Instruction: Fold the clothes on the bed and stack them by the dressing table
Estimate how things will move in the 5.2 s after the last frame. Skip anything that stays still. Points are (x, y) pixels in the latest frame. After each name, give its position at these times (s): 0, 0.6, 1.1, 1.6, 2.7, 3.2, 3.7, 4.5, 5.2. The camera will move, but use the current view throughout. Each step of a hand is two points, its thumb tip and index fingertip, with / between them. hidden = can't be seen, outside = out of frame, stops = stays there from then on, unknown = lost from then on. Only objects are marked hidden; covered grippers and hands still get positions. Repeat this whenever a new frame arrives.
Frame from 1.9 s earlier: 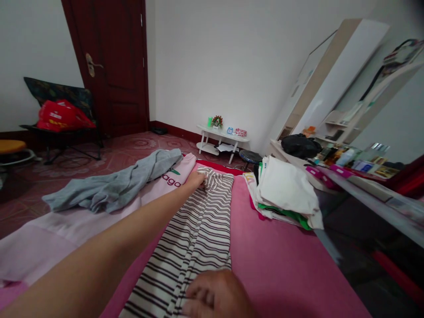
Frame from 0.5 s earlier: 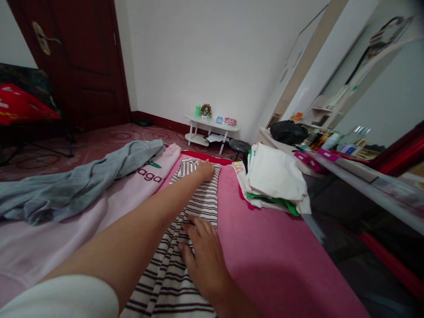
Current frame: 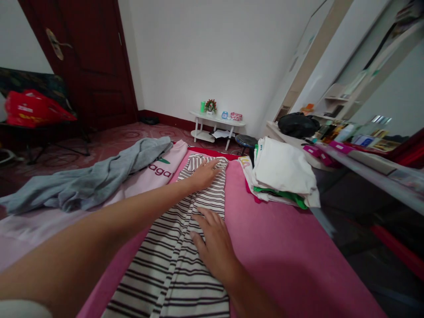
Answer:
black and white striped shirt: (184, 230) (182, 236) (178, 247) (182, 254) (204, 227) (207, 225) (207, 226) (206, 226) (199, 229)
left hand: (213, 176)/(222, 170) (126, 258)/(156, 251) outside outside (198, 214)/(200, 204) (199, 214)/(199, 206) (199, 214)/(199, 205) (199, 214)/(200, 204) (194, 196)/(196, 191)
right hand: (194, 234)/(191, 218) (229, 244)/(207, 238) (219, 298)/(195, 288) outside (202, 177)/(205, 178) (199, 170)/(196, 171) (197, 172)/(197, 173) (192, 174)/(191, 177) (205, 173)/(204, 176)

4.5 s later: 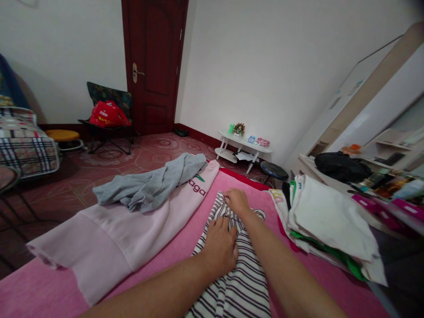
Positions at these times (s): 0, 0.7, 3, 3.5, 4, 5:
black and white striped shirt: (240, 262) (232, 264) (249, 265) (236, 241) (235, 243) (237, 267)
left hand: (236, 247)/(236, 235) (234, 225)/(233, 219) (233, 217)/(230, 221) (227, 206)/(222, 202) (230, 217)/(232, 210) (208, 291)/(213, 282)
right hand: (227, 198)/(225, 200) (242, 202)/(239, 204) (291, 252)/(277, 238) (268, 220)/(262, 221) (259, 218)/(258, 219) (271, 309)/(264, 281)

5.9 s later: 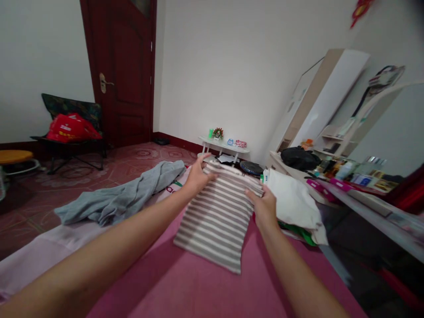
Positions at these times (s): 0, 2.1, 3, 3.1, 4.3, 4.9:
black and white striped shirt: (217, 215) (272, 195) (288, 196) stops
gray long-sleeved shirt: (123, 198) (123, 198) (123, 198) (123, 198) (123, 198) (127, 185)
left hand: (217, 177)/(211, 156) (248, 308)/outside (243, 297)/(247, 309) (243, 297)/(245, 309) (185, 216)/(186, 205) (157, 188)/(163, 179)
right hand: (246, 189)/(251, 180) (277, 185)/(276, 182) (305, 181)/(303, 187) (307, 185)/(310, 183) (221, 239)/(221, 227) (221, 238)/(221, 227)

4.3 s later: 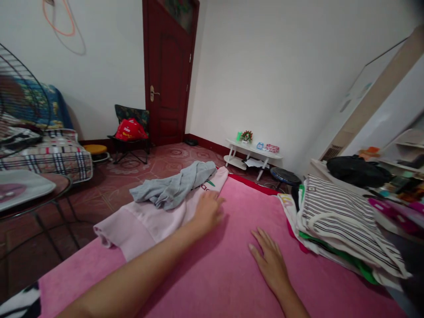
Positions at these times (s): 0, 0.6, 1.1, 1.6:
gray long-sleeved shirt: (174, 187) (179, 179) (245, 261) (259, 285)
left hand: (222, 214)/(222, 205) (201, 185)/(205, 178) (264, 303)/(272, 300) (230, 230)/(225, 210)
right hand: (253, 245)/(253, 233) (255, 244)/(254, 233) (285, 238)/(274, 235) (314, 236)/(312, 238)

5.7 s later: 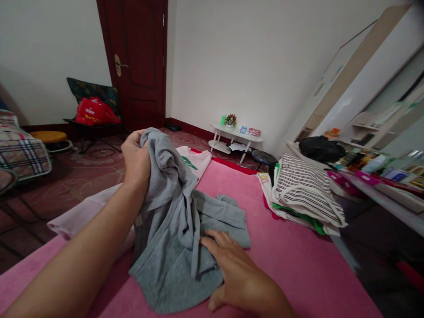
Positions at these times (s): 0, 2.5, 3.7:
gray long-sleeved shirt: (179, 225) (187, 232) (289, 221)
left hand: (154, 143)/(154, 133) (189, 154)/(190, 155) (166, 138)/(161, 133)
right hand: (211, 310)/(200, 241) (236, 223)/(234, 223) unknown

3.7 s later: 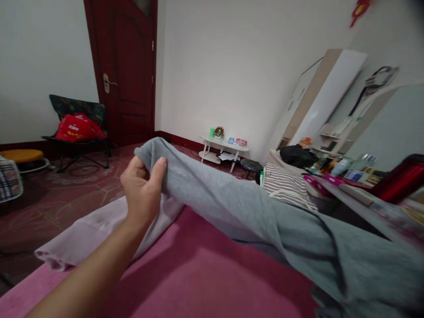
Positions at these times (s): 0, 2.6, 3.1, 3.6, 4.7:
gray long-sleeved shirt: (265, 221) (204, 248) (209, 251) (213, 254) (213, 243)
left hand: (164, 161)/(160, 155) (163, 244)/(167, 246) unknown

